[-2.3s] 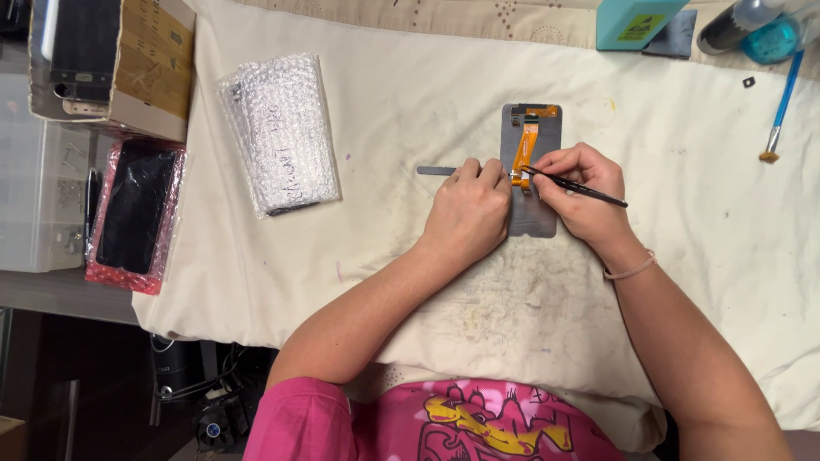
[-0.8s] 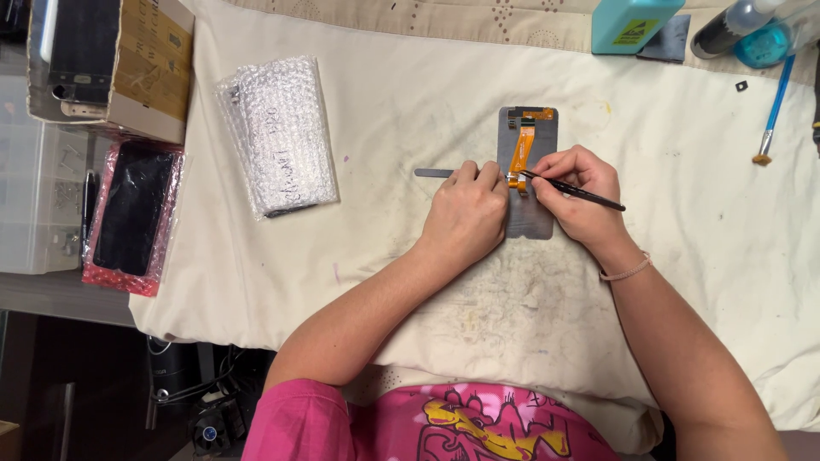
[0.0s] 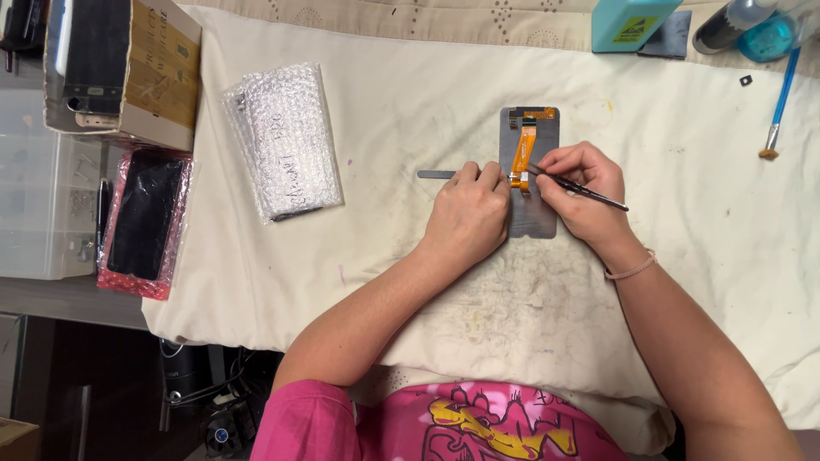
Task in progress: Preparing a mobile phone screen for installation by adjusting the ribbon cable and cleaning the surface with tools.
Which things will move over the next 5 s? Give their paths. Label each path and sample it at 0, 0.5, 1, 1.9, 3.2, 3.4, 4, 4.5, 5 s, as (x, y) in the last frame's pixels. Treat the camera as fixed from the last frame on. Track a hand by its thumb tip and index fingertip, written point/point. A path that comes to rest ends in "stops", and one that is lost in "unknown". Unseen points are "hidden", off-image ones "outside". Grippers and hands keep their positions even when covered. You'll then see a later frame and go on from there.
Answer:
black curved tweezers: (579, 188) (632, 148) (644, 146) (649, 169) (582, 128) (587, 124) (619, 103) (620, 101) (618, 97)
grey straight tweezers: (459, 175) (456, 175) (443, 172) (466, 143) (457, 138) (457, 139) (465, 132) (469, 128) (477, 124)
left hand: (498, 197)/(496, 184) (491, 193)/(492, 192) (444, 172)/(458, 171) (525, 150)/(548, 122) (518, 143)/(510, 136) (514, 141)/(506, 141) (459, 139)/(461, 133) (450, 130)/(462, 127) (463, 123)/(474, 119)
right hand: (540, 177)/(554, 171) (599, 136)/(608, 130) (614, 130)/(619, 126) (652, 160)/(627, 169) (593, 117)/(578, 122) (601, 113)/(587, 119) (609, 95)/(605, 103) (614, 92)/(608, 97) (610, 87)/(598, 84)

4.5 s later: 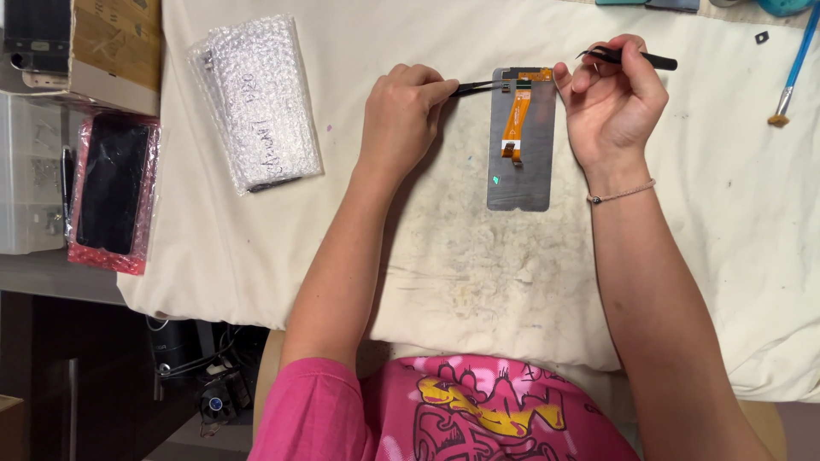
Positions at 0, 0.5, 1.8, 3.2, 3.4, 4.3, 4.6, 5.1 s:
black curved tweezers: (628, 58) (626, 53) (578, 72) (569, 84) (572, 83) (568, 83) stops
left hand: (441, 92)/(455, 88) (456, 84)/(468, 79) (495, 152)/(492, 80) (516, 157)/(491, 82) (516, 157)/(491, 82) (516, 159)/(489, 86) (516, 159)/(490, 85) (511, 157)/(489, 93)
right hand: (622, 47)/(615, 54) (617, 42)/(604, 39) (534, 68)/(535, 71) (518, 85)/(528, 82) stops

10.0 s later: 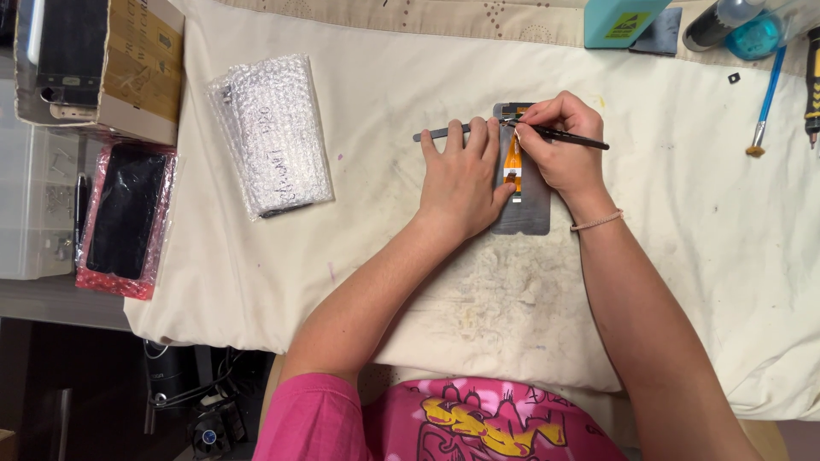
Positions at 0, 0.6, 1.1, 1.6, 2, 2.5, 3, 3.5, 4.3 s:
black curved tweezers: (559, 134) (558, 135) (557, 136) (561, 134) (571, 131) (604, 116) (576, 124) stops
grey straight tweezers: (460, 129) (460, 129) (460, 129) (461, 129) (461, 130) (434, 104) stops
left hand: (512, 186)/(491, 126) (512, 185)/(491, 125) (512, 184)/(491, 125) (516, 185)/(492, 120) (515, 187)/(491, 120) (508, 158)/(477, 86) (516, 173)/(520, 119) stops
right hand: (518, 125)/(533, 124) (518, 126)/(532, 125) (518, 127)/(533, 126) (524, 122)/(538, 127) (530, 117)/(545, 123) (567, 94)/(579, 92) (535, 113)/(547, 109) (534, 114)/(545, 114) (536, 114)/(551, 117)

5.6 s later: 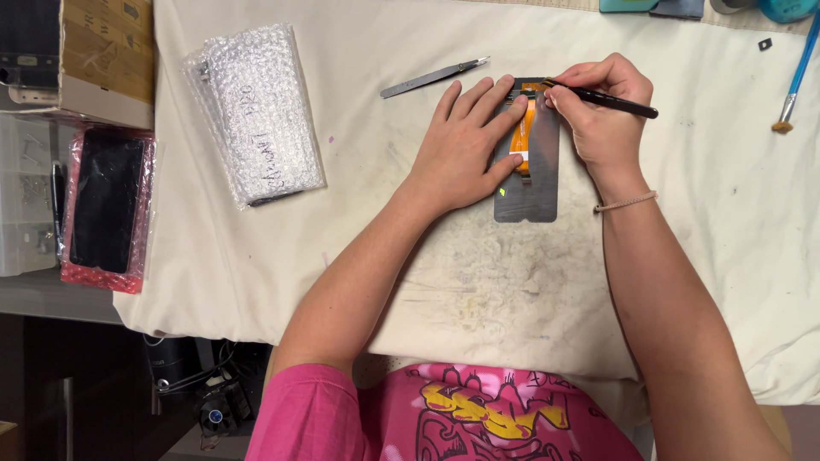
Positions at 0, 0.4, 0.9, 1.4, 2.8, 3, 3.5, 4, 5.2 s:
black curved tweezers: (601, 99) (602, 100) (601, 99) (606, 100) (606, 101) (606, 100) (604, 103) (607, 102) (622, 104)
left hand: (519, 159)/(525, 103) (519, 158)/(525, 102) (520, 159)/(526, 101) (520, 157)/(526, 101) (520, 157)/(525, 101) (520, 159)/(525, 101) (520, 159)/(525, 101) (518, 159)/(524, 103) (523, 156)/(526, 84)
right hand: (552, 86)/(571, 89) (552, 90)/(573, 90) (556, 87)/(576, 89) (559, 89)/(577, 89) (563, 90)/(583, 91) (561, 91)/(580, 93) (566, 87)/(583, 92) (567, 90)/(581, 93) (577, 74)/(597, 74)

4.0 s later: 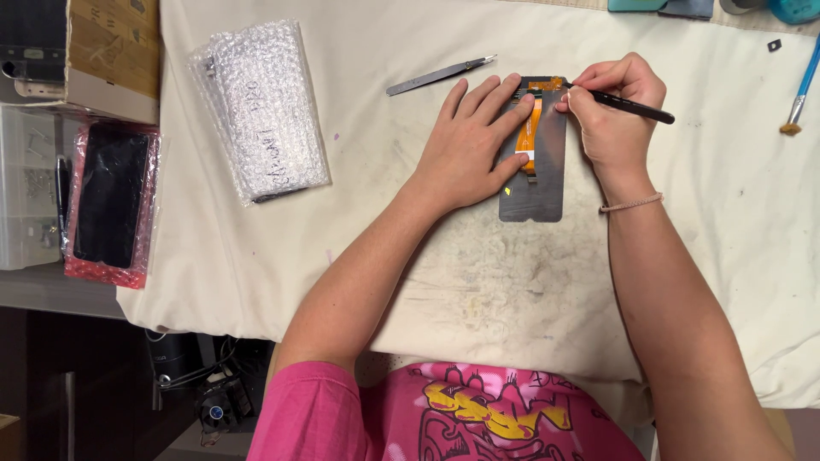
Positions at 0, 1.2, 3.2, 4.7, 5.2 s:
phone screen with orange ribbon cable: (533, 149) (536, 149) (565, 152) stops
black curved tweezers: (619, 101) (639, 105) outside stops
small brush with clear pink handle: hidden hidden outside (635, 88) (571, 114)
left hand: (525, 158)/(531, 102) (530, 155)/(534, 83) (559, 197)/(553, 132) (570, 206)/(529, 129) (578, 221)/(531, 134)
right hand: (575, 90)/(590, 92) (586, 74)/(607, 73) outside/(814, 22) (608, 73)/(609, 62) (553, 103)/(562, 105)

